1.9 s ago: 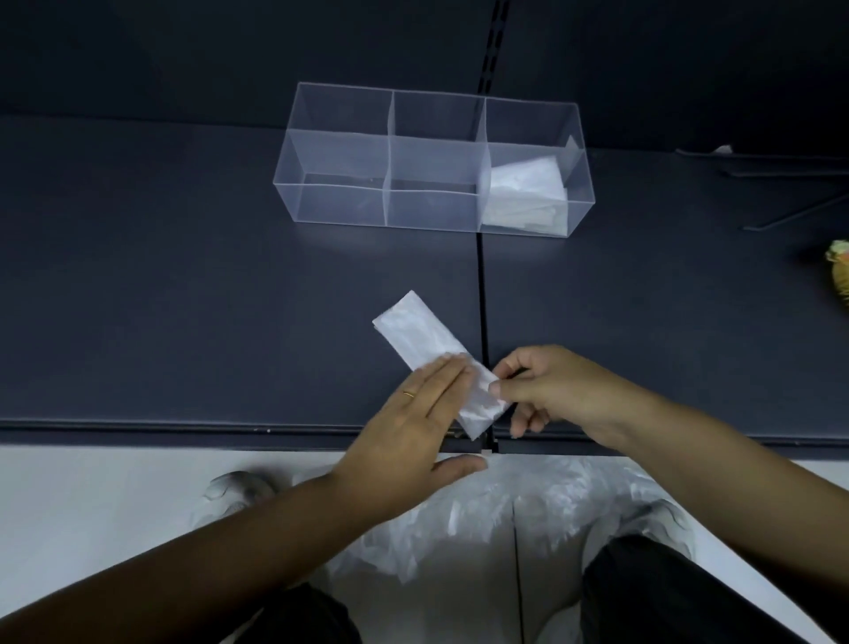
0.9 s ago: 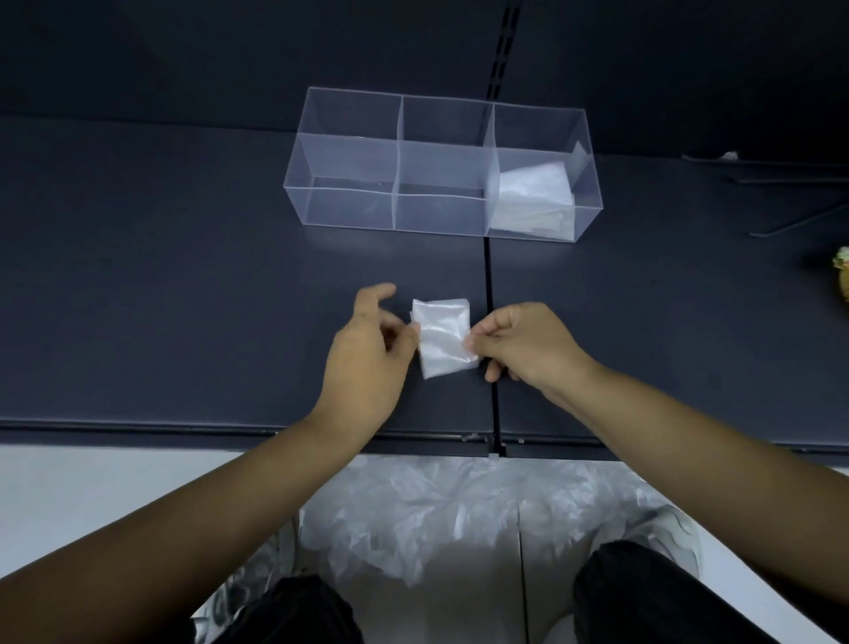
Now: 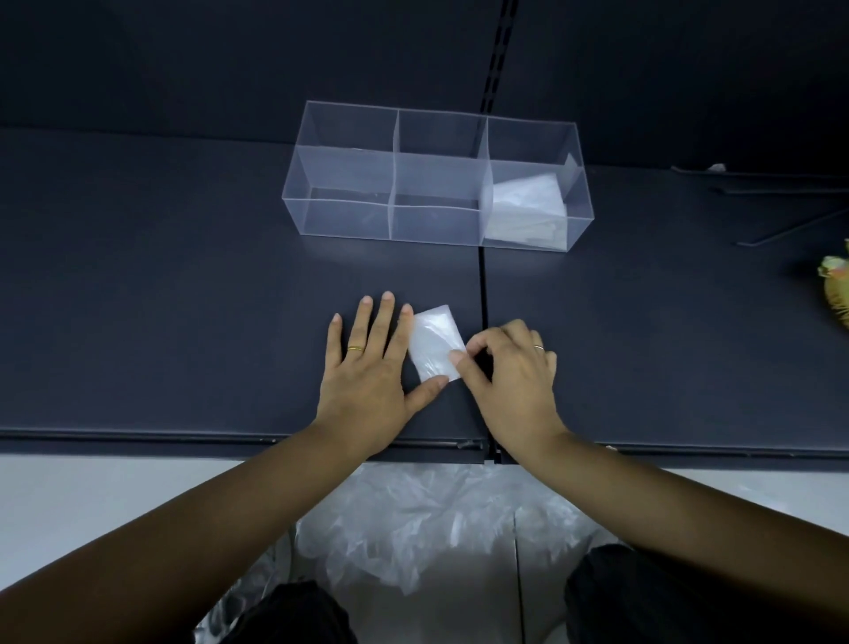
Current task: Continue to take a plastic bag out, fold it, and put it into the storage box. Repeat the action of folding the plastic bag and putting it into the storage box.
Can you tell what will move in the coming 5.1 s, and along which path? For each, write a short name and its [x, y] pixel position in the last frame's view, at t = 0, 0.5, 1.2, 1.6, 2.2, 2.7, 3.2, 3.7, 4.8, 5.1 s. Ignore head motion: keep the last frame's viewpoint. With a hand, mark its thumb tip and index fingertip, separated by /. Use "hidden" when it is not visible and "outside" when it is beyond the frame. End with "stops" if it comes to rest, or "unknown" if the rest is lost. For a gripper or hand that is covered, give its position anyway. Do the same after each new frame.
translucent plastic bag: [435, 344] [446, 359] [545, 178] [524, 199] stops
translucent plastic bag: hidden hidden hidden hidden hidden [467, 538] [526, 454] [470, 377] [469, 432] [428, 398]
left hand: [442, 370]/[402, 300] [463, 369]/[396, 288] [429, 345]/[428, 342] [437, 396]/[421, 344] [430, 410]/[415, 346] [430, 400]/[419, 341] [480, 504]/[453, 523] [413, 379]/[427, 386] [477, 364]/[495, 363] [403, 337]/[416, 340]
right hand: [454, 352]/[466, 356] [465, 355]/[469, 333] [576, 173]/[576, 183] [545, 193]/[566, 187] [517, 545]/[533, 469] [547, 519]/[547, 514] [554, 338]/[537, 361] [518, 362]/[520, 342] [458, 363]/[466, 345] [517, 321]/[508, 340]

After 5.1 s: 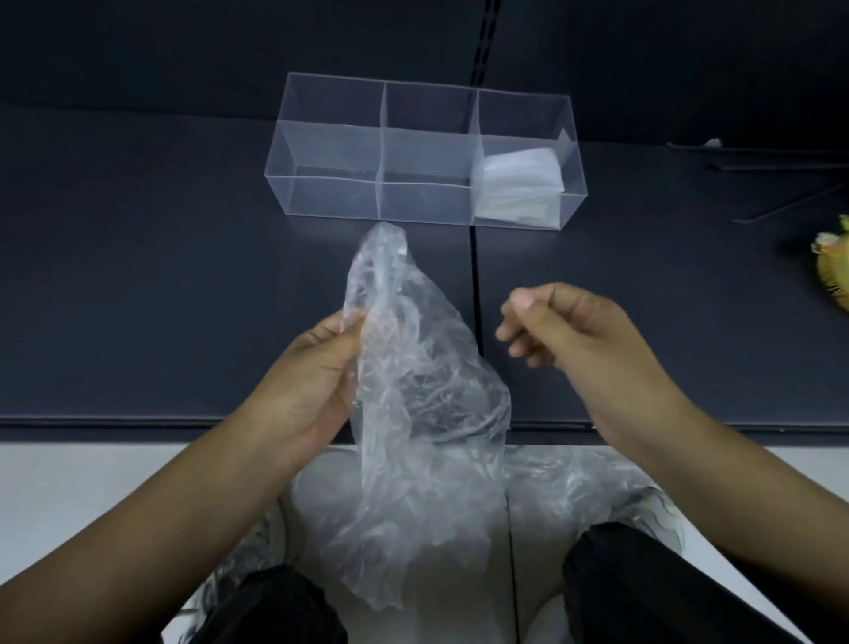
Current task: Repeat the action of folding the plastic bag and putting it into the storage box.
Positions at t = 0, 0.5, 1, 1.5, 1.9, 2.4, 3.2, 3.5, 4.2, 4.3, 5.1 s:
translucent plastic bag: [418, 378] [445, 343] [457, 424] [389, 374] [388, 359] [384, 355] [383, 361] [381, 380] [405, 306] [405, 308] [408, 340]
left hand: [392, 317]/[405, 320] [375, 317]/[382, 326] [430, 289]/[418, 249] [321, 291]/[329, 301] [351, 260]/[346, 266] [313, 248]/[314, 257] [277, 307]/[292, 335] [295, 413]/[305, 424] [316, 359]/[323, 369] [323, 394]/[324, 384] [325, 430]/[305, 455]
right hand: [508, 299]/[500, 319] [521, 303]/[523, 316] [471, 269]/[464, 291] [570, 272]/[565, 281] [530, 285]/[540, 204] [569, 270]/[564, 254] [549, 335]/[552, 357] [549, 450]/[537, 467] [595, 361]/[592, 384] [595, 360]/[591, 386] [601, 384]/[616, 408]

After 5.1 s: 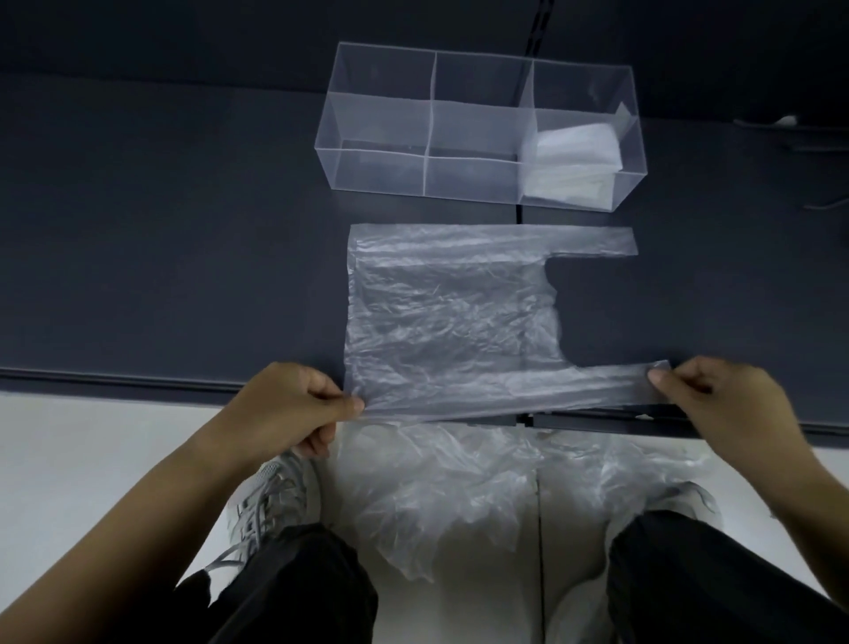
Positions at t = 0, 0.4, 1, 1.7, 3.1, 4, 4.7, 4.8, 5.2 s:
translucent plastic bag: [451, 319] [435, 318] [424, 324] [449, 317] [437, 293] [426, 292] [437, 279] stops
left hand: [368, 402]/[348, 425] [409, 343]/[384, 291] [405, 287]/[381, 234] [407, 437]/[407, 365] [327, 244]/[318, 238] [401, 330]/[356, 259] [466, 366]/[449, 281] [468, 360]/[445, 279] [436, 337]/[431, 299]
right hand: [648, 372]/[663, 398] [429, 361]/[429, 305] [425, 308]/[443, 241] [485, 419]/[488, 343] [591, 226]/[612, 264] [455, 290]/[464, 234] [522, 322]/[525, 325] [523, 317]/[526, 325] [512, 339]/[511, 320]

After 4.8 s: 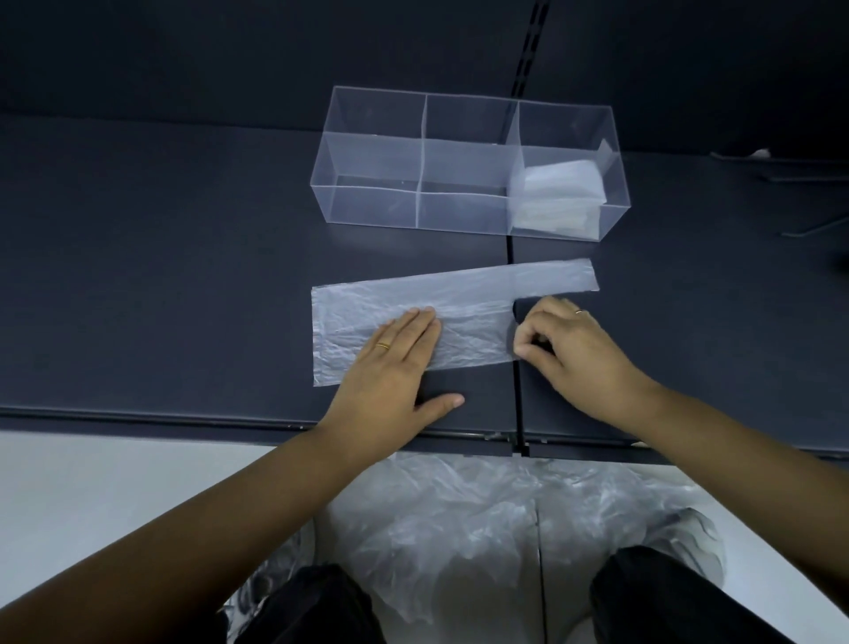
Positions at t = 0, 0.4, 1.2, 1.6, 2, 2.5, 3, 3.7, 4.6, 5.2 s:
translucent plastic bag: [431, 308] [434, 313] [429, 318] [430, 312] [433, 310] [449, 301] [447, 310] [473, 354] [444, 367] [436, 364]
left hand: [462, 390]/[439, 310] [431, 366]/[425, 329] [425, 368]/[430, 347] [318, 330]/[322, 329] [366, 339]/[364, 306] [402, 380]/[378, 319] [402, 379]/[377, 320] [475, 409]/[458, 315] [426, 316]/[449, 318] [456, 395]/[467, 418]
right hand: [516, 346]/[519, 354] [506, 367]/[505, 349] [463, 366]/[448, 335] [493, 293]/[496, 307] [488, 290]/[501, 302] [393, 369]/[392, 303] [579, 291]/[581, 260] [603, 396]/[610, 383] [496, 392]/[494, 384] [491, 389]/[494, 381]

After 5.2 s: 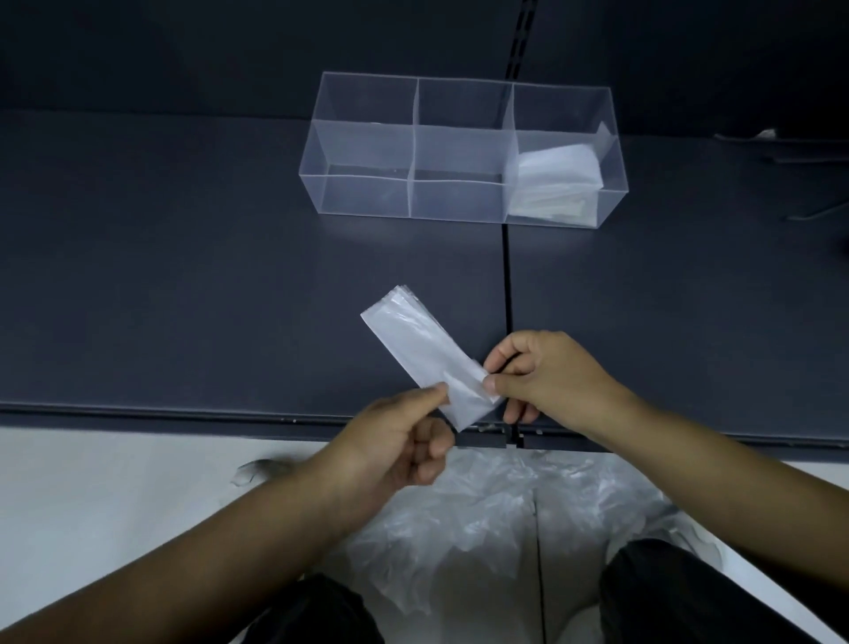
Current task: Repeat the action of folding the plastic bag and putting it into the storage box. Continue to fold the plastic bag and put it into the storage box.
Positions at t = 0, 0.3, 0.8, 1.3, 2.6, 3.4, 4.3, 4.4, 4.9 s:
translucent plastic bag: [428, 356] [429, 362] [430, 355] [424, 335] [426, 328] [434, 347] [467, 149] [463, 183] [468, 198]
left hand: [448, 387]/[460, 410] [436, 434]/[457, 451] [472, 451]/[461, 395] [439, 369]/[431, 380] [425, 356]/[397, 295] [434, 359]/[377, 290] [416, 347]/[400, 315] [417, 349]/[400, 317] [406, 377]/[391, 323]
right hand: [485, 381]/[488, 372] [485, 381]/[488, 371] [490, 376]/[489, 368] [476, 393]/[436, 357] [432, 343]/[451, 315] [453, 342]/[451, 325] [478, 128]/[496, 132] [468, 161]/[497, 156] [457, 360]/[453, 353]

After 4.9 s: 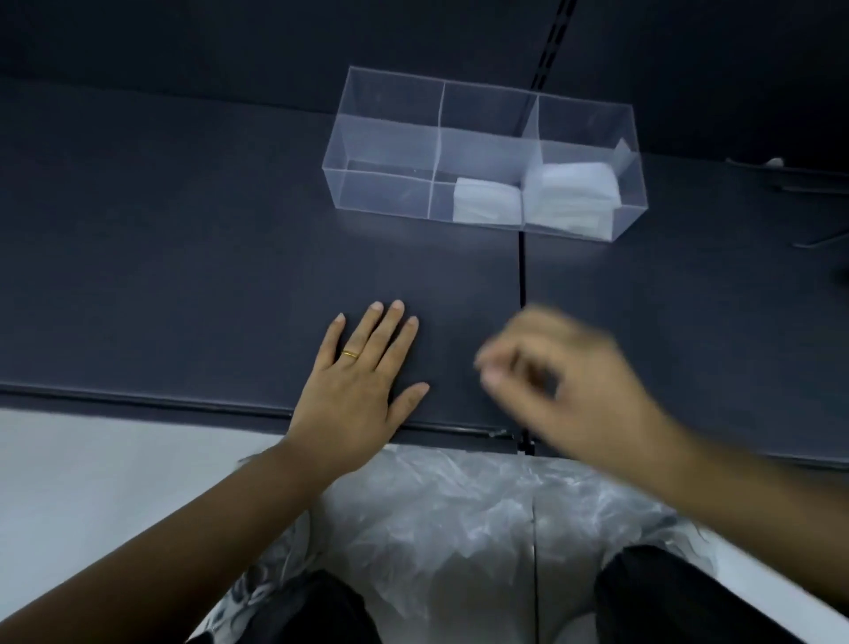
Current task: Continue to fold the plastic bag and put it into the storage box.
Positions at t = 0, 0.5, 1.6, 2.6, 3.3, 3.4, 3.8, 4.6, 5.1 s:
translucent plastic bag: hidden [484, 497] [464, 330] [488, 405] [501, 406] [486, 420] [411, 383] [402, 374] [436, 328]
left hand: [420, 379]/[405, 324] [420, 324]/[442, 332] [479, 342]/[479, 308] [374, 248]/[305, 317] [431, 284]/[408, 304] [504, 279]/[488, 279] [331, 273]/[328, 292] [314, 274]/[317, 293] [341, 238]/[345, 256]
right hand: [483, 366]/[478, 358] [519, 386]/[526, 400] [479, 363]/[486, 356] [581, 307]/[566, 291] [525, 253]/[539, 283] [485, 250]/[490, 286] [596, 310]/[592, 311] [600, 315]/[597, 343] [651, 223]/[651, 247]

